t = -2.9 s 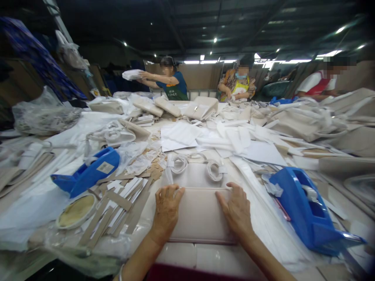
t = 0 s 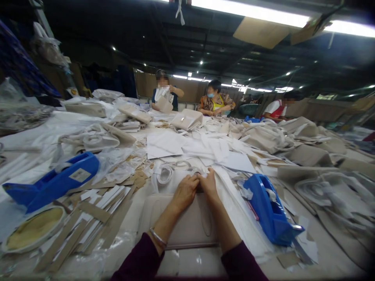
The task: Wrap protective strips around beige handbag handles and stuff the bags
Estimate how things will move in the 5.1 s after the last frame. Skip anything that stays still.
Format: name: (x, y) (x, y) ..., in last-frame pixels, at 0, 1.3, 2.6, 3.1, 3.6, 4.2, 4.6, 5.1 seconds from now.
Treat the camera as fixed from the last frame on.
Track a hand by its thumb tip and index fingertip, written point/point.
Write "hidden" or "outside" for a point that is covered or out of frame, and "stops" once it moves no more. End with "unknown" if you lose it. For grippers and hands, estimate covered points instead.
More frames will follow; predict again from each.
beige handbag: (179, 209) (182, 209) hidden hidden (180, 192) (183, 199) (185, 203) (185, 203)
small clear plastic sleeve: hidden hidden hidden (144, 147) (158, 132) (207, 144) (199, 150) (189, 151)
small brown card tag: hidden hidden hidden hidden (156, 136) (206, 148) (200, 154) (192, 156)
left hand: (197, 186)/(202, 187) (184, 169)/(186, 171) unknown

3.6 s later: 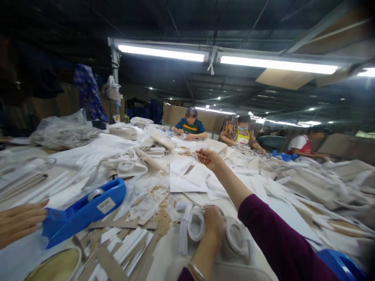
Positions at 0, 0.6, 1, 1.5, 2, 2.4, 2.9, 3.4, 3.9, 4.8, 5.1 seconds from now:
beige handbag: (218, 256) (226, 274) outside stops
small clear plastic sleeve: (192, 165) (252, 189) (246, 199) (231, 196) (232, 199) (232, 197) (254, 183) (229, 191) (226, 188) (217, 187) (214, 190)
small brown card tag: (189, 169) (252, 196) (248, 204) (236, 204) hidden hidden hidden hidden hidden hidden hidden
left hand: (219, 214)/(223, 214) (218, 211)/(220, 215) (237, 207)/(226, 193) (233, 204)/(228, 190) (229, 206)/(229, 192) (228, 205)/(229, 195) (228, 202)/(231, 195) (225, 193)/(222, 185) (218, 194)/(217, 192) (218, 190)/(219, 192) (212, 188)/(213, 187)
right hand: (201, 150)/(201, 150) (256, 169)/(257, 168) (234, 180)/(238, 182) (237, 190)/(233, 185) (233, 202)/(231, 198) (237, 194)/(238, 193) (260, 170)/(260, 172) (235, 182)/(238, 183) (239, 177)/(240, 174) (220, 190)/(217, 182) (219, 199)/(217, 194)

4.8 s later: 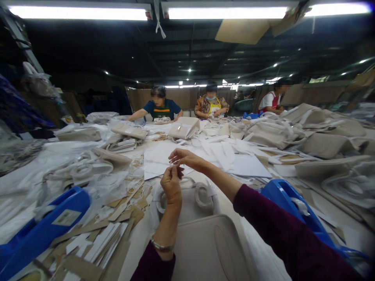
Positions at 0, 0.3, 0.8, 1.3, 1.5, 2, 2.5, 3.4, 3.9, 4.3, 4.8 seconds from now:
beige handbag: (195, 238) (195, 238) (194, 232) (193, 228) (194, 230) (192, 225) (195, 227) (187, 212) (187, 210) (194, 234) (195, 233)
small clear plastic sleeve: (175, 164) (174, 168) (175, 168) (176, 171) (176, 172) (178, 167) (179, 170) hidden hidden (190, 174) (195, 163)
left hand: (176, 166)/(180, 168) (170, 166)/(174, 165) (173, 167)/(173, 166) (172, 167)/(172, 171) (173, 167)/(172, 171) (172, 167)/(170, 172) (173, 167)/(169, 168) (188, 186)/(191, 185) (185, 184)/(191, 185) (186, 177)/(185, 174) (183, 172)/(180, 171)
right hand: (178, 166)/(173, 160) (178, 175)/(178, 170) (180, 170)/(181, 170) (181, 169)/(180, 169) (179, 170)/(179, 169) (185, 164)/(188, 164) (186, 168)/(188, 169) (193, 182)/(192, 184) (197, 182)/(193, 183) (194, 165)/(192, 168) (195, 169)/(195, 170)

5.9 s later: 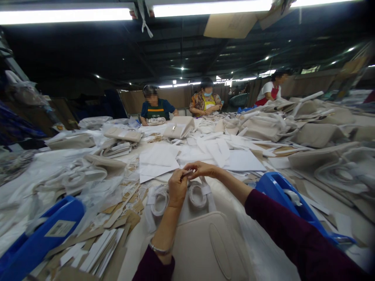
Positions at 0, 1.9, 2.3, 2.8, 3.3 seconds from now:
left hand: (185, 174)/(187, 174) (183, 190)/(188, 185) (182, 186)/(186, 178) (182, 189)/(189, 178) (181, 189)/(186, 188)

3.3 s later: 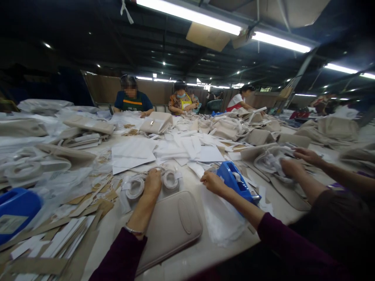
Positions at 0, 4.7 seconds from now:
left hand: (157, 177)/(161, 177) (142, 165)/(144, 164)
right hand: (205, 183)/(201, 183) (174, 248)/(175, 246)

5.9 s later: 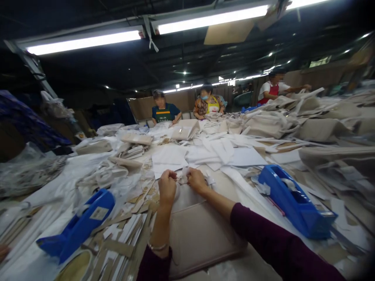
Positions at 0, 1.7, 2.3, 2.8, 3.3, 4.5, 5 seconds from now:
white protective strip: (182, 175) (192, 203) (196, 217) (197, 222) (199, 225) (192, 206) hidden
left hand: (174, 181)/(178, 178) (183, 197)/(186, 187) (188, 199)/(194, 192) (195, 220)/(202, 214) (203, 248)/(209, 232) (205, 250)/(209, 231) unknown

